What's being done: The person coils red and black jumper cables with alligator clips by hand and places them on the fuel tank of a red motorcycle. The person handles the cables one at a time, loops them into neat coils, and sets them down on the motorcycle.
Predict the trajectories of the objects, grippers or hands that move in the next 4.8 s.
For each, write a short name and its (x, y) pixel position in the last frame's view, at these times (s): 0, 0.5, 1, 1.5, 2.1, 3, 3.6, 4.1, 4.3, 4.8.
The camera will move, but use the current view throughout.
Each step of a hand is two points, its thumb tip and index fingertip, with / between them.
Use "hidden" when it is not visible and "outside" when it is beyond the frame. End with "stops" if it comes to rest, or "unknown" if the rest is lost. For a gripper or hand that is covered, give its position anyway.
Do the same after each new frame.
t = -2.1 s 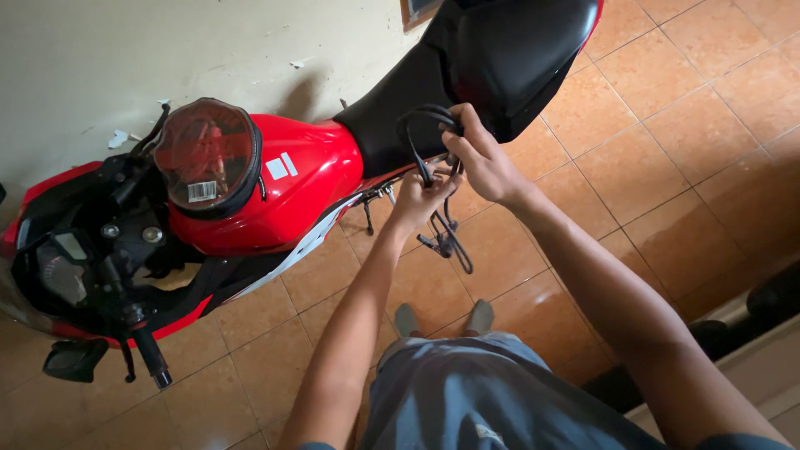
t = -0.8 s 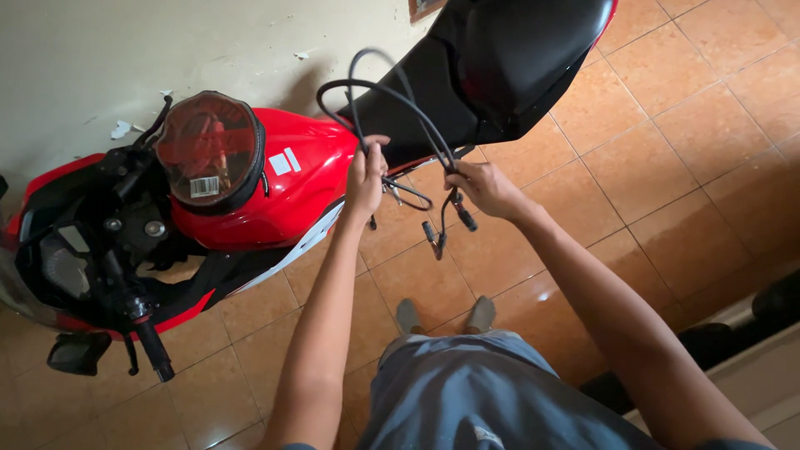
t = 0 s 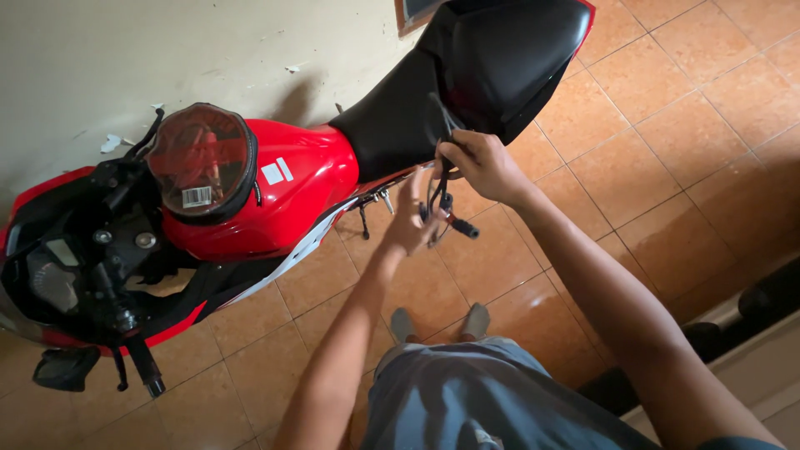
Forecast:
black jumper cable with clamps: (442, 175) (453, 173) (432, 190) (419, 191) (417, 192) (417, 198) (416, 200) (416, 207) (419, 218) (417, 230)
left hand: (449, 211)/(419, 165) (444, 201)/(446, 207) (432, 168)/(437, 169) (410, 159)/(409, 166) (387, 162)/(395, 170) (386, 167)/(396, 179) (382, 169)/(388, 174) (383, 173)/(390, 177) (384, 173)/(391, 173) (377, 184)/(383, 183)
right hand: (433, 145)/(440, 159) (467, 118)/(459, 129) (446, 208)/(444, 192) (424, 231)/(427, 214) (441, 232)/(448, 221) (448, 230)/(456, 225) (453, 230)/(460, 230) (458, 227)/(463, 241) (448, 221)/(463, 234) (455, 242)/(448, 215)

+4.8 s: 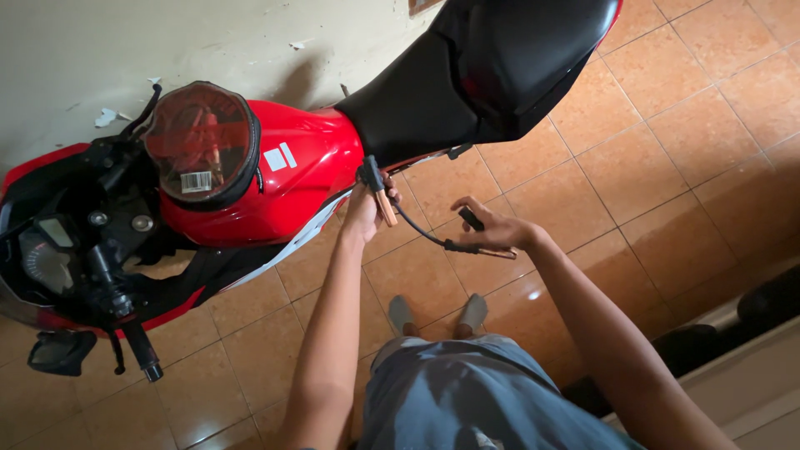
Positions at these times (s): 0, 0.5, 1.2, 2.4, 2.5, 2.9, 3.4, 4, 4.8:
black jumper cable with clamps: (419, 225) (437, 201) (439, 200) (429, 193) (430, 194) (433, 190) (435, 188) (435, 193) (438, 197)
left hand: (380, 175)/(386, 175) (415, 188)/(430, 187) (437, 194)/(464, 179) (423, 193)/(435, 194) (431, 196)/(436, 190) (428, 178)/(428, 170) (431, 182)/(434, 181) (424, 182)/(424, 188) (415, 193)/(419, 192)
right hand: (457, 239)/(451, 211) (465, 182)/(467, 186) (455, 186)/(447, 198) (428, 200)/(433, 178) (443, 190)/(438, 176) (447, 184)/(443, 187) (444, 180)/(442, 174) (454, 181)/(459, 185) (456, 173)/(465, 182)

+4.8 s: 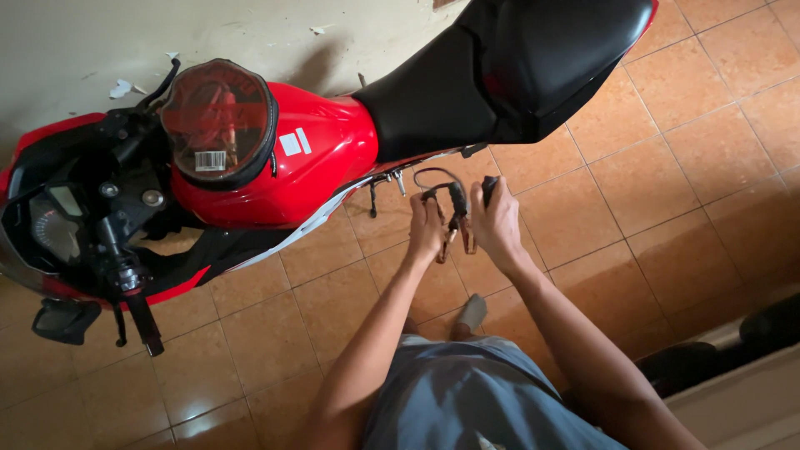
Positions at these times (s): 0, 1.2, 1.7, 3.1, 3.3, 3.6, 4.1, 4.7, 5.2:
black jumper cable with clamps: (452, 206) (449, 210) (455, 204) (468, 215) (469, 217) (465, 200) (466, 203) (459, 214) (466, 219)
left hand: (429, 199)/(434, 198) (446, 191)/(436, 187) (431, 185)/(465, 175) (462, 221)/(451, 220) (462, 219)/(451, 218) (456, 209)/(442, 209) (454, 212)/(438, 224) (452, 212)/(438, 234) (468, 219)/(453, 243)
right hand: (475, 184)/(482, 194) (450, 201)/(455, 187) (449, 200)/(464, 179) (491, 200)/(494, 187) (489, 196)/(502, 160) (468, 217)/(478, 204) (467, 217)/(471, 209) (463, 224)/(463, 215) (462, 218)/(463, 215)

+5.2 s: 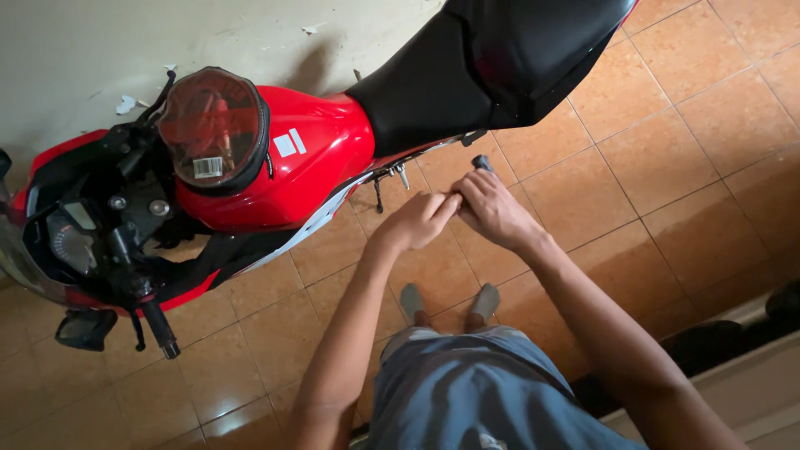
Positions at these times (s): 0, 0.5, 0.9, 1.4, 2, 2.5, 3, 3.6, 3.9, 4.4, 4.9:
black jumper cable with clamps: (459, 200) (459, 198) (456, 192) (446, 199) (447, 208) (445, 204) (443, 212) (438, 212) stops
left hand: (459, 198)/(448, 225) (462, 184)/(449, 198) (444, 198)/(443, 212) (423, 211)/(417, 221) (439, 209)/(432, 212) (436, 213)/(431, 219) (441, 213)/(432, 214) (436, 213)/(429, 219) (437, 213)/(430, 219) (440, 211)/(431, 218) (444, 209)/(433, 215)
right hand: (455, 200)/(456, 196) (466, 191)/(463, 197) (486, 196)/(478, 196) (468, 182)/(490, 198) (462, 180)/(484, 196) (454, 186)/(479, 199) (441, 199)/(455, 213) (447, 191)/(472, 207) (436, 200)/(454, 218) (432, 201)/(448, 215) (436, 198)/(458, 215)

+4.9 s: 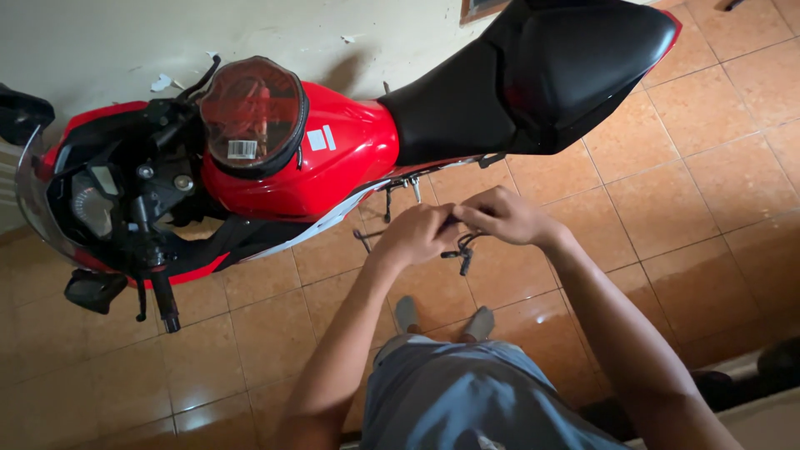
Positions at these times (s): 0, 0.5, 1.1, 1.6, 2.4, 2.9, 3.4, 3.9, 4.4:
black jumper cable with clamps: (450, 230) (448, 222) (457, 205) (459, 214) (456, 201) (430, 179) (443, 198) (430, 216) (421, 224)
left hand: (462, 226)/(450, 230) (442, 227)/(435, 232) (407, 223)/(403, 237) (452, 216)/(451, 224) (438, 174)/(432, 204) (403, 144)/(414, 154) (445, 200)/(446, 187) (418, 194)/(417, 209) (435, 204)/(432, 229)
right hand: (456, 214)/(475, 234) (467, 203)/(484, 229) (496, 193)/(505, 204) (473, 200)/(484, 214) (475, 169)/(466, 190) (457, 208)/(461, 217) (436, 226)/(458, 233) (466, 209)/(482, 227) (428, 222)/(449, 225)

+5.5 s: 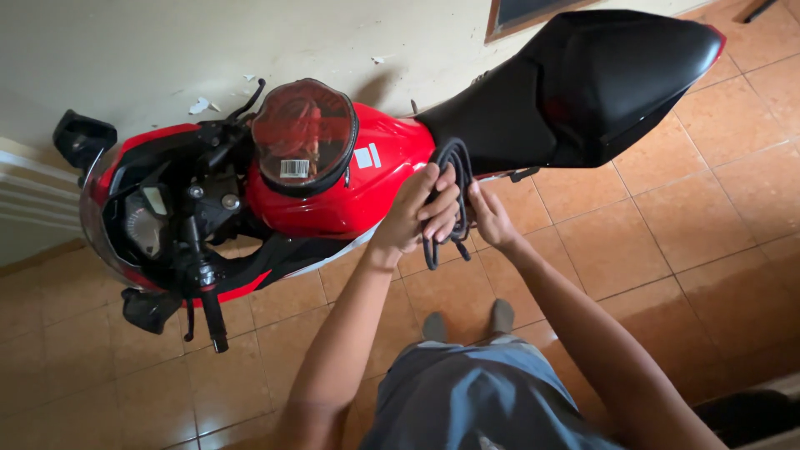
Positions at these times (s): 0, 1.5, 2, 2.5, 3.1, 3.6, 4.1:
black jumper cable with clamps: (450, 198) (476, 210) (472, 213) (481, 213) (466, 170) (456, 169) (466, 177)
left hand: (433, 163)/(444, 186) (478, 197)/(476, 219) (476, 193)/(486, 204) (477, 195)/(469, 224) (450, 154)/(458, 169) (464, 143)/(468, 137) (485, 174)/(475, 161)
right hand: (471, 186)/(458, 202) (493, 186)/(498, 192) (480, 191)/(480, 189) (499, 165)/(509, 187) (483, 183)/(478, 170) (450, 214)/(453, 179) (464, 227)/(469, 219)

